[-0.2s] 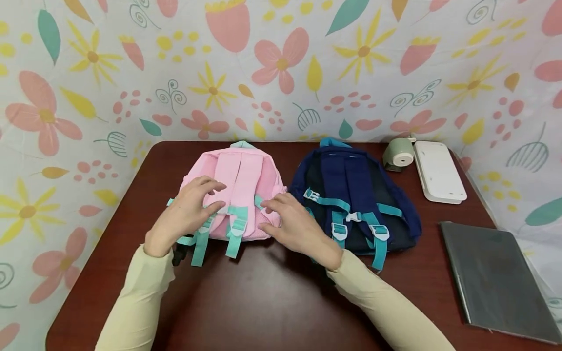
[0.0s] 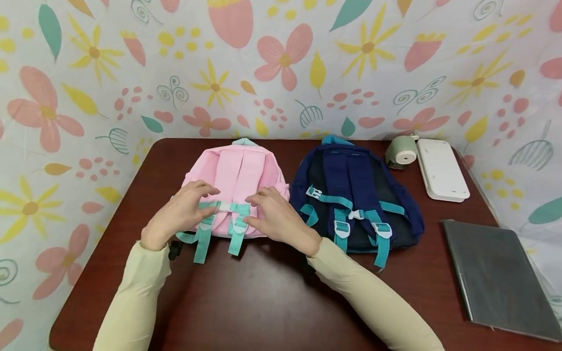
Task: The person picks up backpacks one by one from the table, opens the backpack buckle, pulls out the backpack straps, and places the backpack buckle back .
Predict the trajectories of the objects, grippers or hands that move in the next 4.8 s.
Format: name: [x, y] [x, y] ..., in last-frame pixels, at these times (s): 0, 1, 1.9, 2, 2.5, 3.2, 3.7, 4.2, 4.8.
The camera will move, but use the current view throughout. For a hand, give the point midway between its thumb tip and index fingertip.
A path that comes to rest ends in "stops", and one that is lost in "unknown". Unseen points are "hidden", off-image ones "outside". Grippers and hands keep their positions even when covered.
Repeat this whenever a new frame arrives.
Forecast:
left hand: [228, 203] [229, 207] [228, 206] [228, 205] [226, 203] [226, 198] [218, 203] [216, 200] [219, 198]
right hand: [255, 211] [235, 207] [236, 207] [236, 208] [238, 207] [229, 206] [229, 205] stops

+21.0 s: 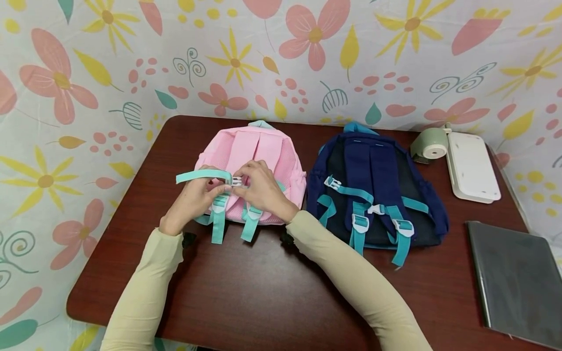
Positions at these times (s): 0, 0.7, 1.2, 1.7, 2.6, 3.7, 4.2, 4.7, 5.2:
left hand: [238, 184] [238, 182] [237, 179] [236, 177] [235, 175] [230, 173] [228, 173] [224, 175] [222, 175]

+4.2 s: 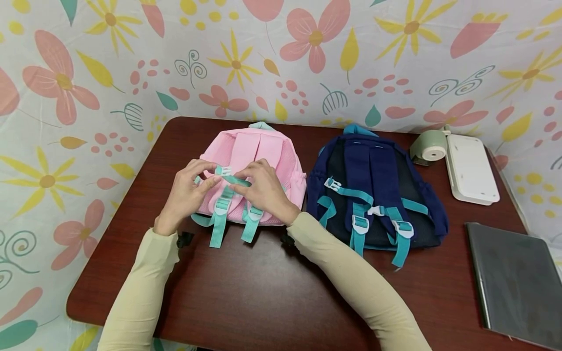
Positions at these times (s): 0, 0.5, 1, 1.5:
mint chest strap with white buckle on pink backpack: [226, 174] [223, 177] [221, 179] [216, 183]
left hand: [228, 173] [225, 176] [222, 176] [216, 181]

